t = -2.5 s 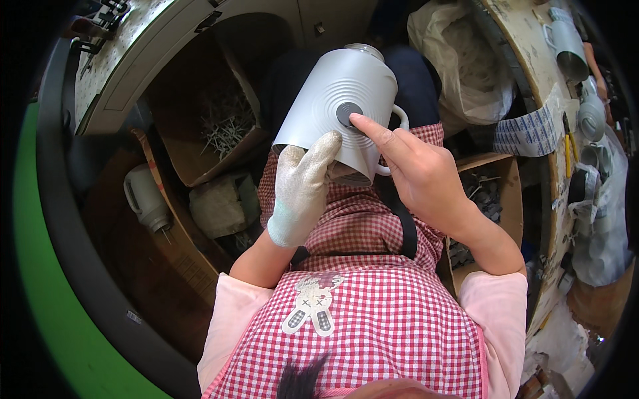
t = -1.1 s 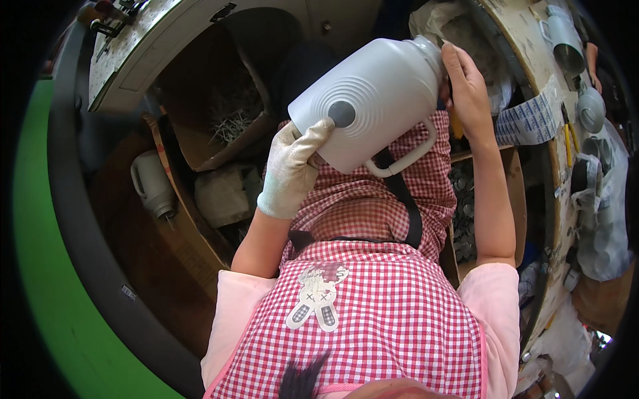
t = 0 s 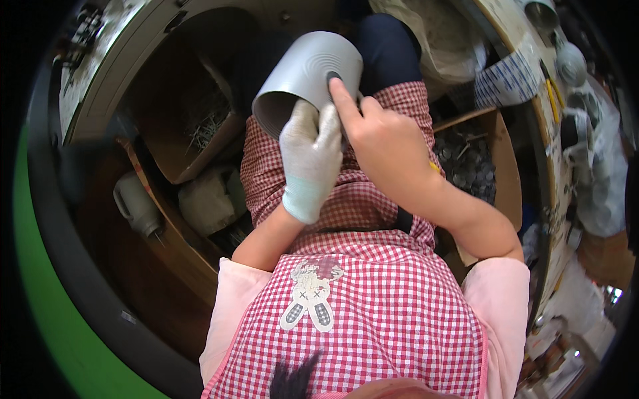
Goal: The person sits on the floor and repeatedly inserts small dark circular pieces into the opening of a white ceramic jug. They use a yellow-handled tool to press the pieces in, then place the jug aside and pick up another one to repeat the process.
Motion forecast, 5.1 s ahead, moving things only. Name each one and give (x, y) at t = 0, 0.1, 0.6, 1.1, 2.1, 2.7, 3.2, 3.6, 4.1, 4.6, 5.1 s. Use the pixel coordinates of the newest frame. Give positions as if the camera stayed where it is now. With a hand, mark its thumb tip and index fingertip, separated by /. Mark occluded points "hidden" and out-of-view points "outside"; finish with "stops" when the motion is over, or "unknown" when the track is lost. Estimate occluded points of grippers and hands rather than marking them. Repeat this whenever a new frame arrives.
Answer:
white jug with handle: (310, 82) (310, 78) (321, 76) (318, 60) hidden hidden hidden hidden hidden hidden hidden
white jug with handle: (138, 204) (138, 204) (138, 204) (138, 204) (138, 204) (138, 204) (138, 204) (144, 196) (259, 153) (321, 146) (301, 119)
yellow-handled knife: (434, 167) (433, 150) (421, 72) (424, 69) (519, 23) (519, 23) (519, 23) (519, 23) (519, 23) (519, 23) (520, 5)
dark round disc: (333, 80) (329, 78) (283, 109) (285, 94) hidden hidden hidden hidden hidden hidden hidden
thin plastic sprue stick: (160, 240) (160, 240) (160, 240) (160, 240) (160, 240) (160, 240) (160, 240) (152, 199) (154, 83) (222, 74) (160, 142)
left hand: (334, 102)/(334, 112) (323, 99)/(324, 94) (284, 103)/(276, 93) (229, 98)/(218, 78) unknown
right hand: (365, 126)/(335, 81) (352, 111)/(334, 79) (391, 47)/(397, 25) (414, 24)/(400, 13) (349, 44)/(346, 30) (343, 44)/(344, 41) (358, 44)/(357, 38) (374, 55)/(372, 48) (303, 70)/(272, 89) outside (507, 3)/(503, 8)

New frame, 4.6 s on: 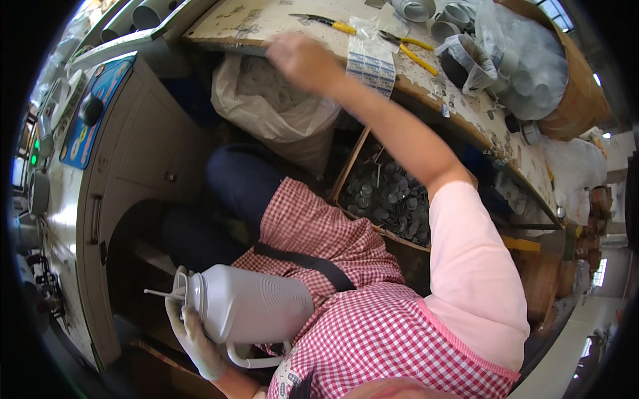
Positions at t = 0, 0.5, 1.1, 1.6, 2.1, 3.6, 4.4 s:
white jug with handle: (250, 307) (221, 319) (201, 330) (199, 318) (203, 309) (181, 328) (174, 326)
yellow-handled knife: (327, 22) outside (224, 298) (271, 290) (299, 285) hidden (287, 31)
thin plastic sprue stick: (162, 293) (169, 366) (226, 349) (254, 314) (275, 300) hidden hidden
left hand: (184, 303)/(176, 280) (195, 331)/(189, 323) (233, 331)/(205, 334) (251, 312)/(222, 314) (264, 295)/(252, 296) (146, 372)/(135, 355) (199, 361)/(139, 341)
right hand: (269, 57)/(271, 52) (312, 9)/(314, 16) (249, 279)/(235, 260) (234, 283)/(233, 263) (262, 285)/(285, 290) (275, 73)/(278, 79) (306, 101)/(300, 97)

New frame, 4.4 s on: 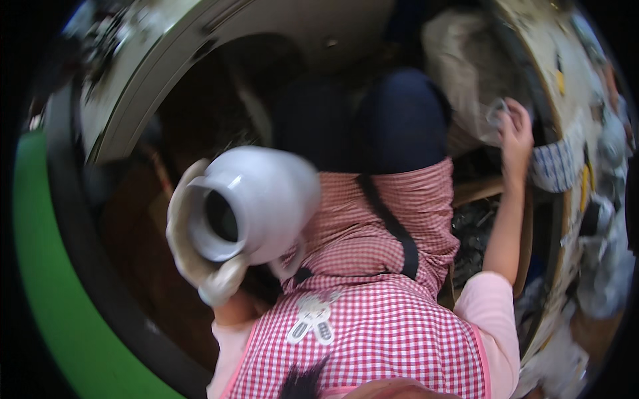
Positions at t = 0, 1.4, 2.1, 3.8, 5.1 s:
white jug with handle: (258, 204) (308, 236) (308, 229) (392, 146) (387, 148)
translucent white ring: (498, 113) (438, 193) hidden hidden hidden
left hand: (253, 260)/(182, 180) (338, 243)/(265, 206) (352, 256)/(313, 222) (346, 189)/(366, 155) (325, 173)/(337, 147)
right hand: (506, 115)/(503, 106) (444, 219)/(438, 174) (353, 255)/(338, 242) unknown

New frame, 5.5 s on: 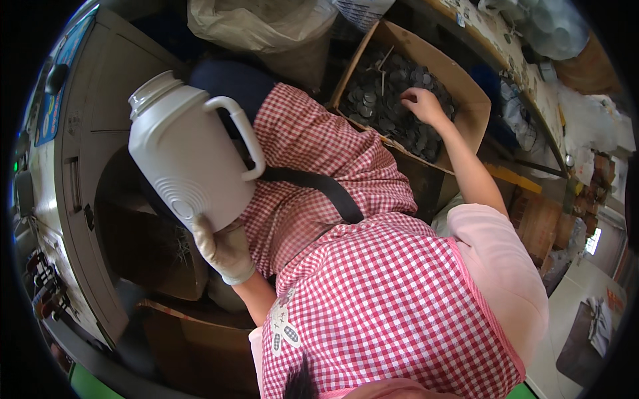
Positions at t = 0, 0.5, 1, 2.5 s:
white jug with handle: (190, 155) (184, 171) (203, 166) (212, 162)
dark round disc: hidden hidden (392, 88) (244, 181)
left hand: (191, 228)/(190, 195) (186, 230)/(183, 204) (195, 223)/(192, 202) (234, 192)/(218, 181)
right hand: (402, 102)/(401, 95) (392, 103)/(393, 96) (395, 88)/(392, 84) (238, 177)/(256, 142)

